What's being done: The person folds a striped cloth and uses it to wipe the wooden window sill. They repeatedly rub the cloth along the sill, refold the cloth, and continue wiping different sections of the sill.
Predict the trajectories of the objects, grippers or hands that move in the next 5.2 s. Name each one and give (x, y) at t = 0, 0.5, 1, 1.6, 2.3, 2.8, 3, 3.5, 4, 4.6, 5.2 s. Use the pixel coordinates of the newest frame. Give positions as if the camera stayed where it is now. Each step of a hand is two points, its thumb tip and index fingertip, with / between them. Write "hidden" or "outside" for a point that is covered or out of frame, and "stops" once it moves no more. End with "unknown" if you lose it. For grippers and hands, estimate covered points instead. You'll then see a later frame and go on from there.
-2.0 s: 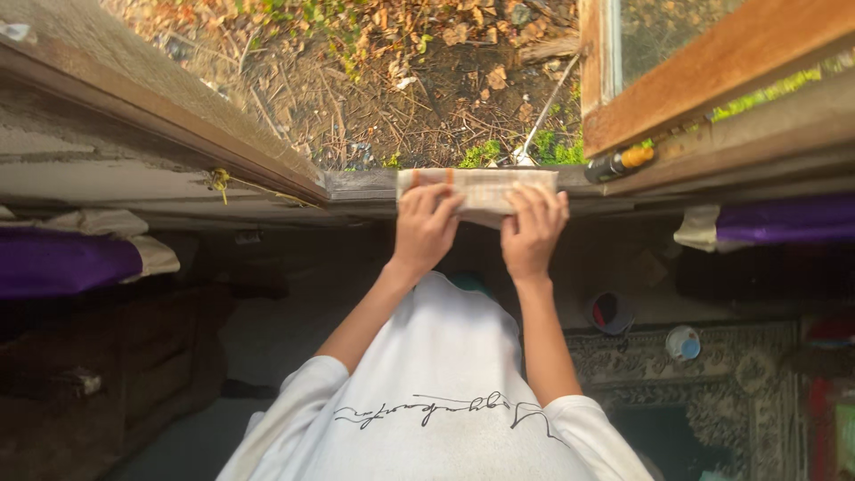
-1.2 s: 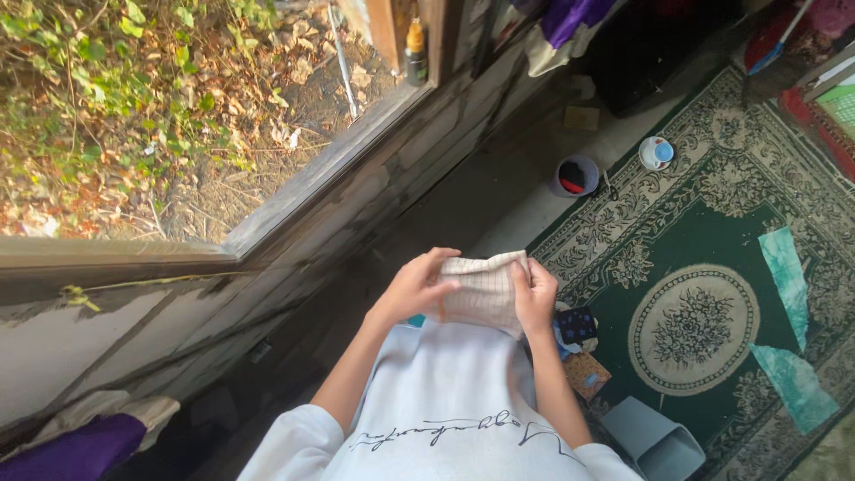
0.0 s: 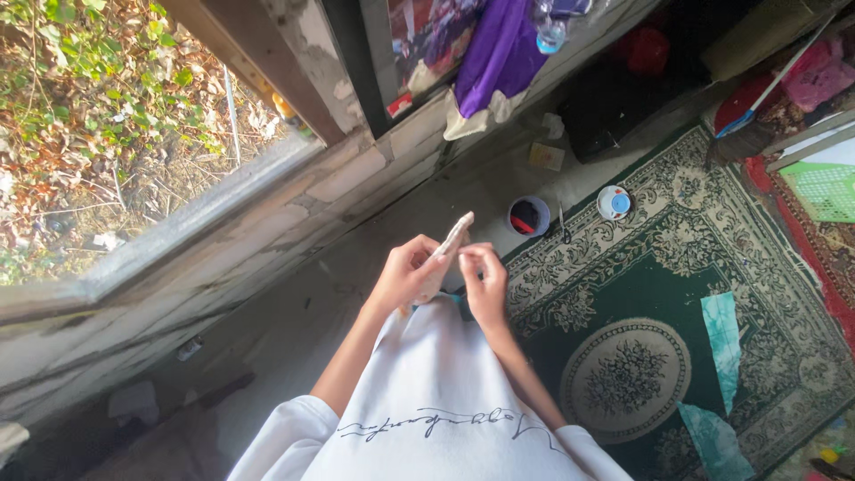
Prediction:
beige cloth with orange stripes: (449, 246) (422, 220) (446, 203) (469, 197) (464, 190) (463, 201) (454, 197) (465, 199) (469, 221) (431, 229) (369, 285)
left hand: (442, 260)/(442, 257) (422, 231)/(424, 231) (450, 218)/(452, 219) (463, 214)/(464, 216) (464, 215)/(470, 214) (461, 212)/(469, 213) (460, 213)/(465, 215) (438, 205)/(416, 168) (458, 227)/(454, 224) (437, 236)/(440, 237) (314, 288)/(322, 292)
right hand: (463, 257)/(461, 252) (432, 233)/(430, 229) (463, 220)/(465, 211) (468, 222)/(476, 224) (469, 219)/(480, 214) (475, 216)/(483, 211) (477, 215)/(482, 214) (493, 217)/(493, 215) (487, 211)/(490, 205) (445, 250)/(449, 234) (411, 259)/(406, 249)

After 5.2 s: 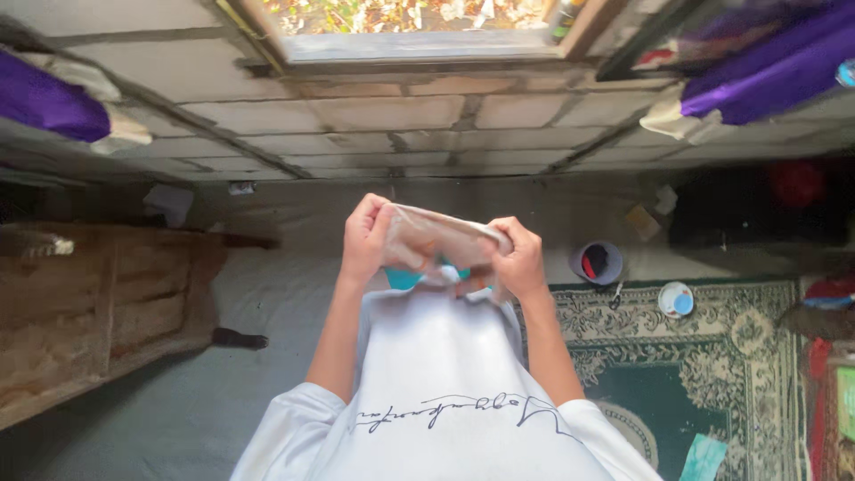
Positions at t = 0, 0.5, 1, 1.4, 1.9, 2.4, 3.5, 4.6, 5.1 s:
beige cloth with orange stripes: (438, 238) (400, 232) (473, 246) (405, 259) (424, 204) (429, 232) (420, 227) (415, 220) (410, 205)
left hand: (390, 207)/(393, 215) (347, 258)/(320, 262) (409, 295)/(416, 271) (416, 247)/(417, 246) (380, 232)/(377, 213) (378, 240)/(379, 222) (369, 237)/(373, 217) (352, 231)/(346, 201) (351, 234)/(345, 215)
right hand: (489, 241)/(491, 229) (479, 219)/(470, 205) (497, 194)/(504, 196) (458, 246)/(427, 259) (491, 210)/(460, 199) (484, 219)/(514, 167) (476, 223)/(465, 216) (485, 197)/(476, 192) (485, 201)/(490, 189)

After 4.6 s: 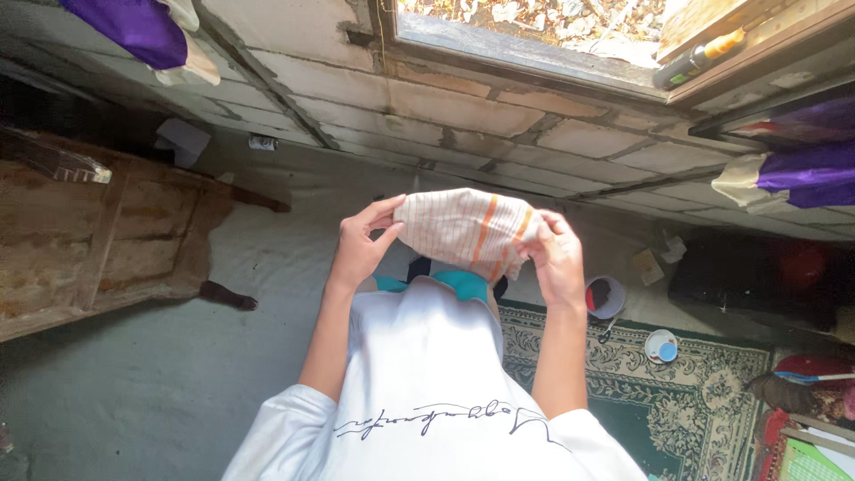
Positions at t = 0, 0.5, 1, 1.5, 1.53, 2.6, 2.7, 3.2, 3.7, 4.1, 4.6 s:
beige cloth with orange stripes: (468, 228) (465, 213) (456, 230) (539, 132) (556, 96) (483, 100) (477, 100) (493, 54) (501, 91) (507, 70) (524, 96)
left hand: (402, 225)/(403, 195) (403, 230)/(403, 210) (397, 210)/(397, 202) (471, 118)/(471, 105) (474, 103)/(479, 88) (416, 145)/(421, 137) (414, 150)/(418, 144) (454, 40)/(456, 7) (464, 73)/(462, 64) (473, 68)/(488, 32) (491, 89)/(486, 90)
right hand: (542, 222)/(532, 214) (535, 224)/(543, 212) (525, 233)/(528, 225) (647, 163)/(643, 153) (666, 154)/(660, 137) (548, 157)/(545, 136) (564, 136)/(565, 116) (533, 103)/(544, 88) (531, 113)/(542, 98) (545, 88)/(551, 81) (559, 114)/(564, 95)

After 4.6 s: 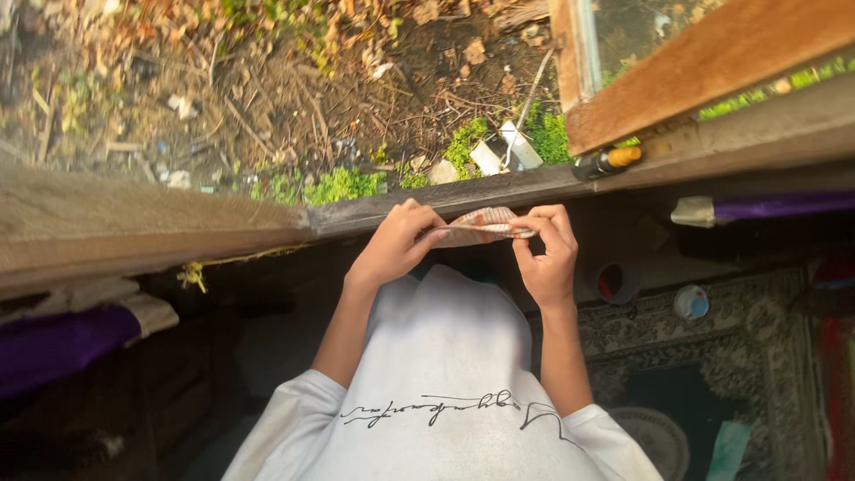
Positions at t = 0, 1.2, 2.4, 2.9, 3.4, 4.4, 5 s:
beige cloth with orange stripes: (478, 227) (546, 333) (641, 432) (600, 408) (609, 427) (571, 352) (555, 346)
left hand: (444, 231)/(440, 229) (506, 242)/(525, 233) (610, 432)/(608, 426) (594, 430)/(594, 424) (594, 426)/(592, 419) (540, 259)/(536, 256) (511, 218)/(522, 214)
right hand: (519, 231)/(517, 219) (619, 419)/(605, 421) (605, 447)/(632, 433) (596, 427)/(601, 424) (585, 438)/(591, 435) (585, 436)/(614, 427) (596, 437)/(601, 433)

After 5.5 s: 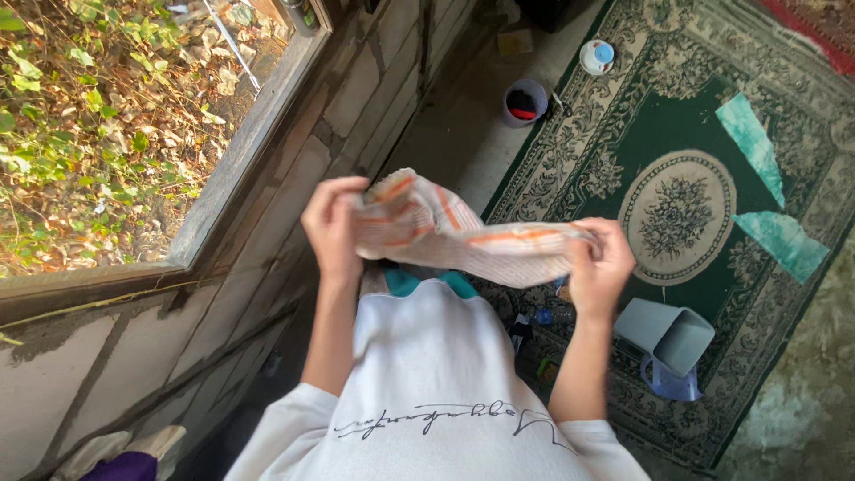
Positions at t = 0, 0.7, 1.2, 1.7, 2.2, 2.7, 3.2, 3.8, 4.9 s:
beige cloth with orange stripes: (461, 238) (494, 257) (493, 258) (538, 263) (583, 299) (563, 299) (565, 316) (595, 320) (549, 312)
left hand: (349, 197)/(360, 185) (503, 240)/(502, 230) (461, 225)/(460, 226) (562, 314)/(564, 311) (535, 297)/(528, 296) (511, 276)/(507, 276) (521, 274)/(516, 276) (517, 265)/(522, 265) (502, 268)/(514, 283)
right hand: (573, 238)/(578, 230) (527, 248)/(520, 244) (545, 280)/(547, 274) (543, 321)/(580, 274) (624, 313)/(635, 299) (605, 319)/(617, 311) (619, 317)/(619, 310) (663, 318)/(650, 304) (597, 326)/(586, 318)

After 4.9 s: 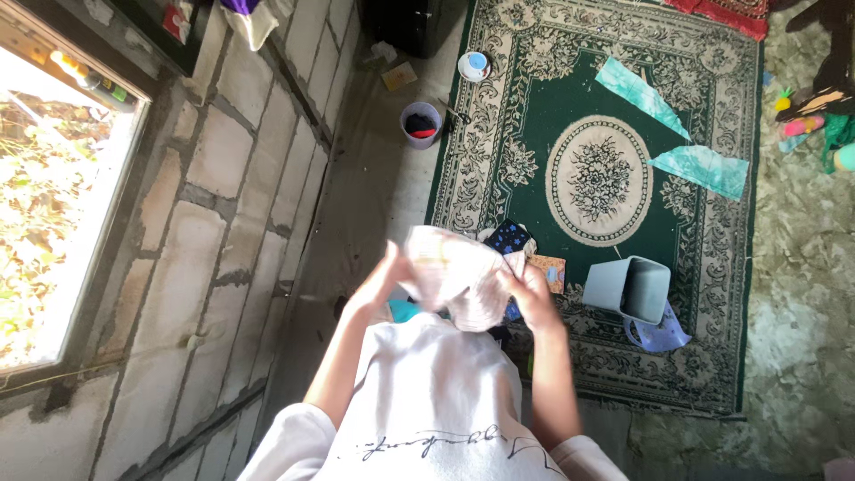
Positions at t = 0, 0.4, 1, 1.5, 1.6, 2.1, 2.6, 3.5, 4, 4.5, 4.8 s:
beige cloth with orange stripes: (457, 277) (484, 268) (470, 276) (467, 265) (467, 266) (467, 250) (461, 239) (425, 244) (431, 243) (344, 252) (286, 264)
left hand: (400, 247)/(421, 259) (437, 294)/(450, 281) (413, 250)/(421, 251) (416, 258)/(422, 230) (418, 255)/(401, 217) (398, 229)/(360, 174) (391, 230)/(373, 182) (372, 240)/(366, 212) (374, 246)/(375, 235) (284, 269)/(271, 253) (243, 306)/(228, 293)
right hand: (503, 275)/(493, 271) (536, 259)/(525, 245) (523, 268)/(511, 256) (543, 268)/(526, 250) (543, 268)/(523, 253) (551, 262)/(530, 232) (535, 235)/(526, 226) (481, 246)/(482, 224) (487, 260)/(487, 249) (401, 251)/(398, 227) (338, 230)/(325, 210)

